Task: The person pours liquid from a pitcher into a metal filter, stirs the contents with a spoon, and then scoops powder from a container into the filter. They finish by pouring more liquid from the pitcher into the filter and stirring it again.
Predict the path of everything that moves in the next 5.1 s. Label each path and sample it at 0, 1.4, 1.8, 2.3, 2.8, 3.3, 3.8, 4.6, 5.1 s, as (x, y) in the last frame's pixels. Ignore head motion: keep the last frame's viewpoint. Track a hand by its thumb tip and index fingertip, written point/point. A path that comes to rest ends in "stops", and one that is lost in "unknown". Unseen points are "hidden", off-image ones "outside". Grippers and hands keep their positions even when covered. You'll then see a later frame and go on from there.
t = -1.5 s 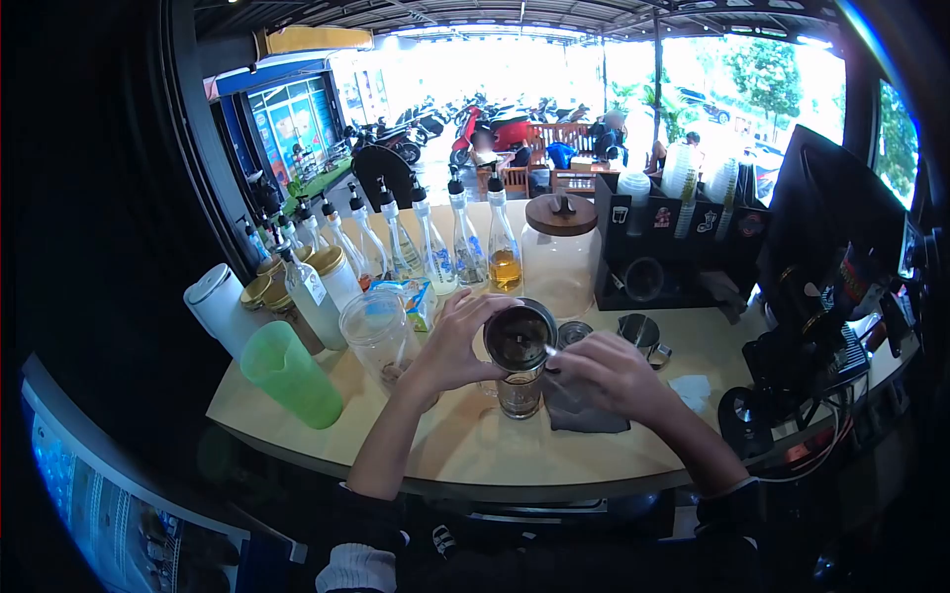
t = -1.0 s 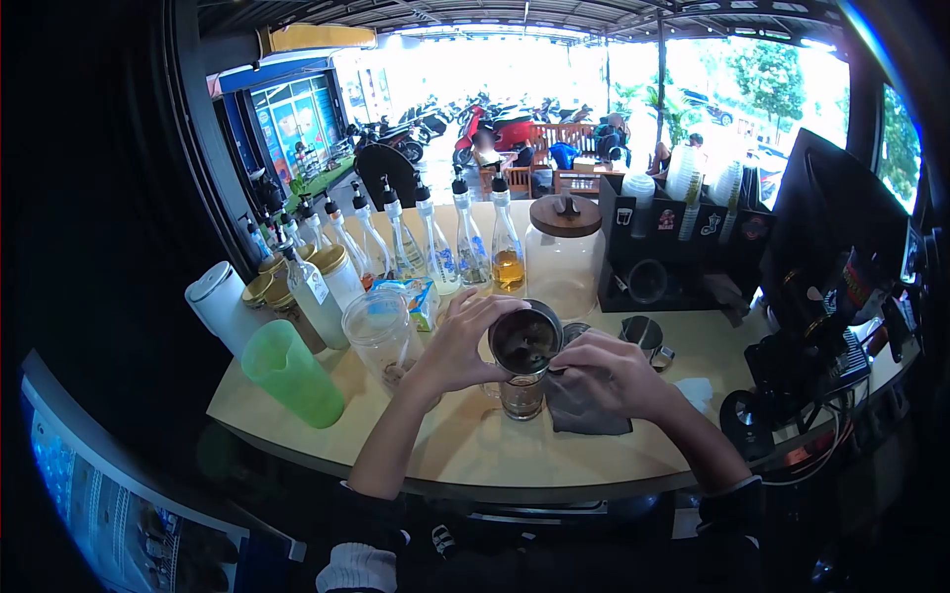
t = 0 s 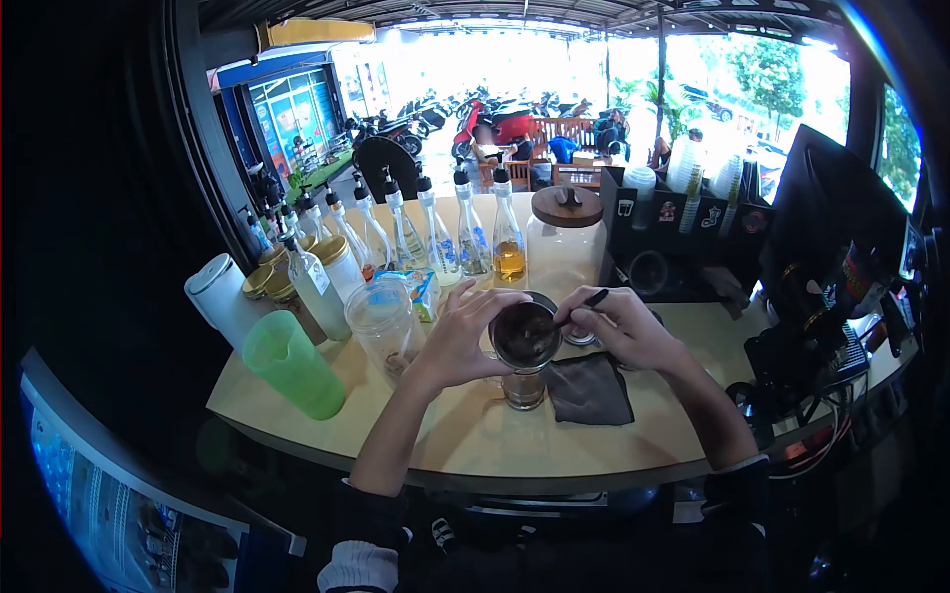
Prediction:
right hand: (577, 308)/(561, 314) (571, 332)/(561, 329) (573, 303)/(563, 304) (564, 302)/(555, 305) (565, 297)/(558, 299) (560, 303)/(554, 305) (562, 299)/(556, 302) (571, 310)/(562, 312) (569, 322)/(562, 321)

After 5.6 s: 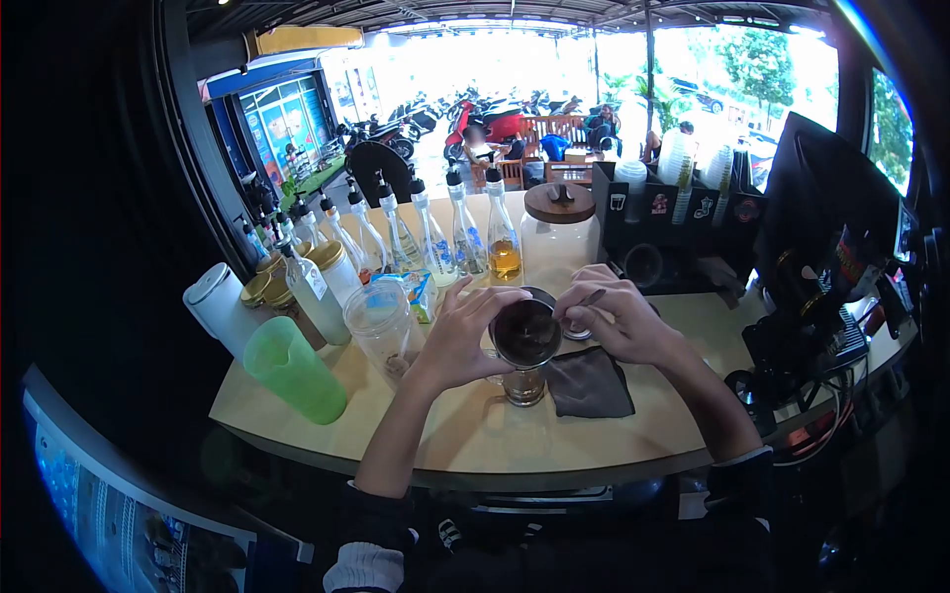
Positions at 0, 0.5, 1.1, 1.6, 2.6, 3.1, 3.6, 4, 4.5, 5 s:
metal spoon: (563, 316) (559, 313) (557, 306) (556, 307) (563, 317) (570, 288) (552, 307) (540, 314) (519, 312) (496, 294)
small steel pitcher: (647, 314) (647, 314) (647, 314) (647, 314) (647, 314) (647, 314) (647, 314) (647, 314) (647, 314) (635, 330)
left hand: (521, 361)/(526, 291) (520, 358)/(526, 291) (524, 356)/(529, 289) (516, 360)/(507, 288) (524, 359)/(510, 288) (528, 355)/(510, 287) (530, 358)/(511, 295) (528, 360)/(508, 296) (526, 311)/(525, 303) (501, 291)/(500, 285)
right hand: (569, 313)/(563, 308) (565, 309)/(560, 308) (562, 294)/(556, 296) (562, 301)/(557, 301) (571, 308)/(564, 305) (598, 267)/(587, 272) (568, 295)/(568, 295) (552, 312)/(556, 304) (560, 311)/(561, 292) (661, 325)/(656, 332)

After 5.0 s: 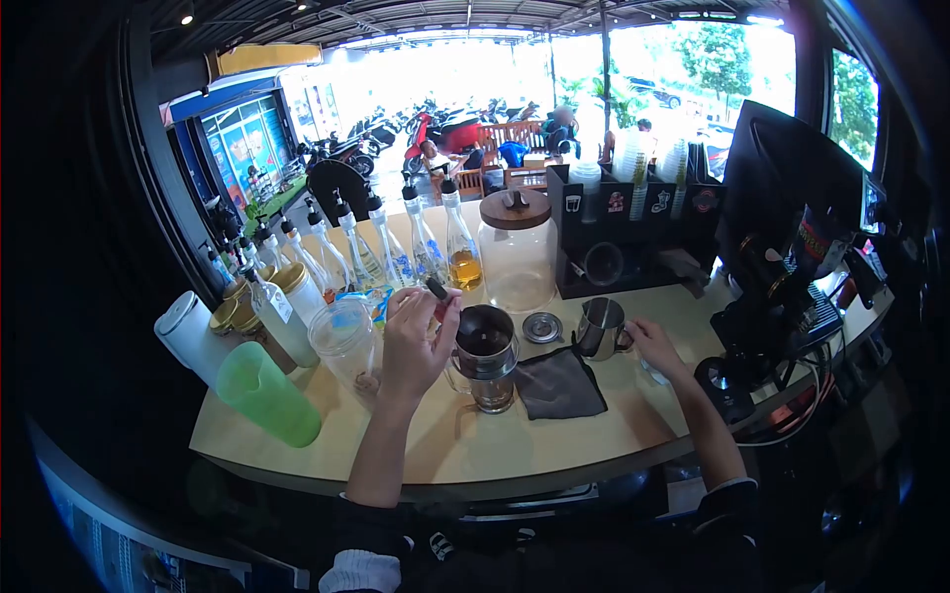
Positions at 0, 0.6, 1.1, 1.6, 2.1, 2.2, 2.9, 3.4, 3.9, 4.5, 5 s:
metal spoon: (453, 304) (445, 311) (440, 313) (440, 314) (439, 314) (439, 313) (432, 313) (427, 315) (429, 314) (433, 317) (437, 318)
small steel pitcher: (600, 328) (583, 289) (529, 285) (511, 283) (505, 284) (505, 283) (500, 281) (495, 277) (512, 273) (496, 280) (509, 275)
left hand: (458, 301)/(456, 295) (445, 304)/(439, 296) (441, 305)/(434, 301) (441, 307)/(434, 302) (441, 307)/(434, 303) (441, 306)/(435, 303) (434, 306)/(427, 303) (428, 308)/(421, 305) (431, 308)/(424, 305) (434, 309)/(426, 308) (439, 310)/(430, 309)
right hand: (625, 321)/(622, 328) (611, 270)/(617, 281) (544, 255)/(558, 257) (517, 261)/(537, 251) (508, 262)/(531, 252) (508, 262)/(531, 252) (505, 258)/(528, 249) (497, 254)/(520, 245) (518, 250)/(544, 242) (500, 259)/(524, 249) (514, 254)/(539, 244)

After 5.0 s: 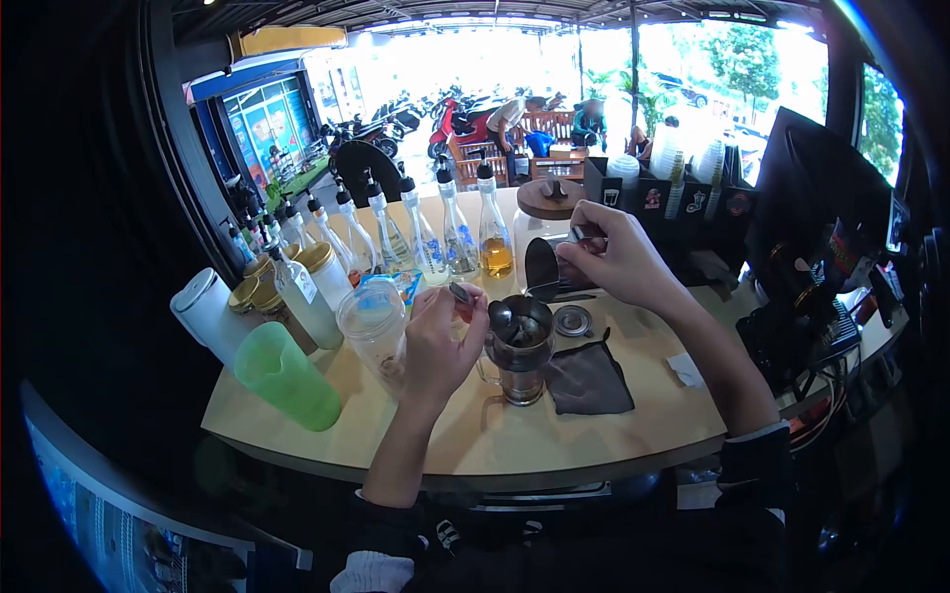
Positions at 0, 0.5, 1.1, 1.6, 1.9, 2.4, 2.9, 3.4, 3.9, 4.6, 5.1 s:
metal spoon: (479, 307) (481, 307) (483, 311) (488, 311) (489, 309) (493, 317) (497, 317) (520, 317) (543, 317) (555, 317) (540, 348)
small steel pitcher: (560, 267) (573, 275) (553, 280) (575, 279) (612, 293) (636, 327) (634, 334) (657, 320) stops
left hand: (482, 299)/(473, 297) (483, 301)/(476, 297) (484, 302)/(476, 302) (488, 304)/(481, 301) (489, 308)/(487, 295) (491, 316)/(490, 304) (501, 310)/(502, 301) (548, 326)/(554, 310) (545, 355)/(504, 297) (522, 355)/(514, 285) (523, 350)/(515, 281)
right hand: (562, 245)/(588, 237) (579, 253)/(601, 243) (555, 258)/(581, 247) (584, 256)/(604, 250) (622, 270)/(640, 272) (654, 305)/(662, 314) (664, 323)/(665, 324) (559, 333)/(546, 291) (559, 325)/(553, 309) (580, 314)/(564, 309) (576, 368)/(556, 352)

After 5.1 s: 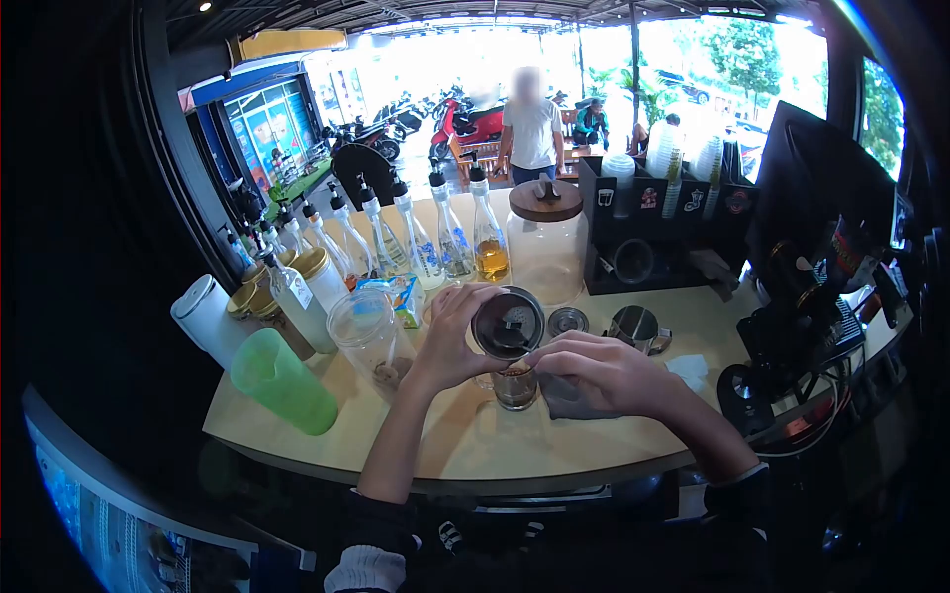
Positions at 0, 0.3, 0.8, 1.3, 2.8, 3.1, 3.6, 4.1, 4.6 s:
metal spoon: (524, 356) (532, 350) (547, 326) (541, 313) (539, 305) (535, 306) (516, 307) (529, 310) (537, 315)
right hand: (562, 376)/(540, 360) (569, 356)/(546, 344) (577, 299)/(562, 305) (559, 282)/(546, 286) (549, 276)/(543, 283) (545, 273)/(534, 279) (507, 292)/(500, 297) (548, 268)/(539, 287) (554, 279)/(543, 293)

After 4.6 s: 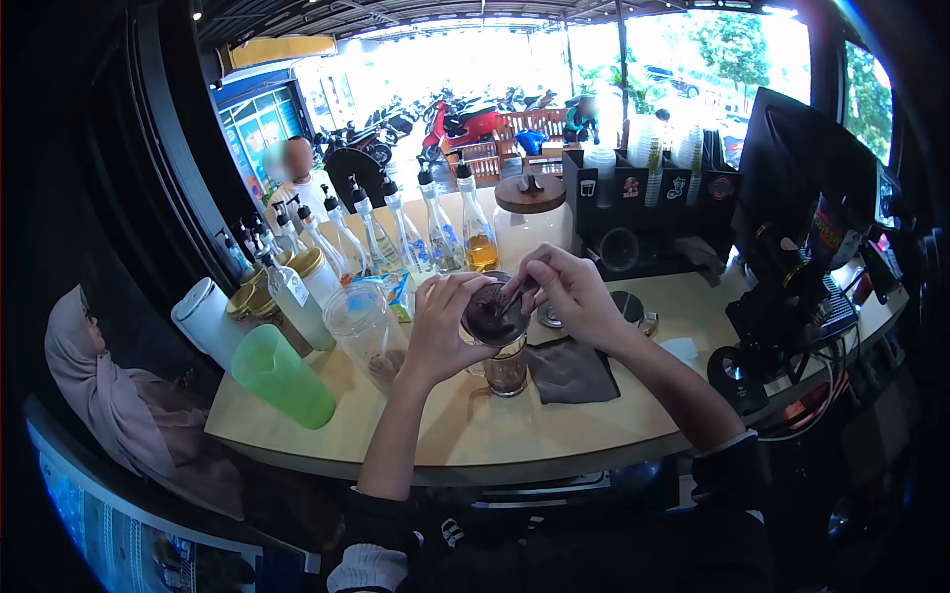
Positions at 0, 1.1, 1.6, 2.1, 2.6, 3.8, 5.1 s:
metal spoon: (517, 294) (574, 319) (566, 337) stops
small steel pitcher: (626, 310) (626, 310) (626, 310) (626, 310) (626, 310) (603, 296) (485, 260)
left hand: (494, 344)/(488, 277) (504, 329)/(477, 273) (501, 328)/(472, 275) (497, 323)/(469, 272) (503, 324)/(472, 271) (496, 354)/(470, 289) unknown
right hand: (532, 260)/(523, 275) (588, 326)/(584, 320) (572, 365)/(569, 353) (576, 374)/(573, 359) (577, 378)/(575, 364) (641, 273)/(645, 284) (528, 248)/(557, 243)

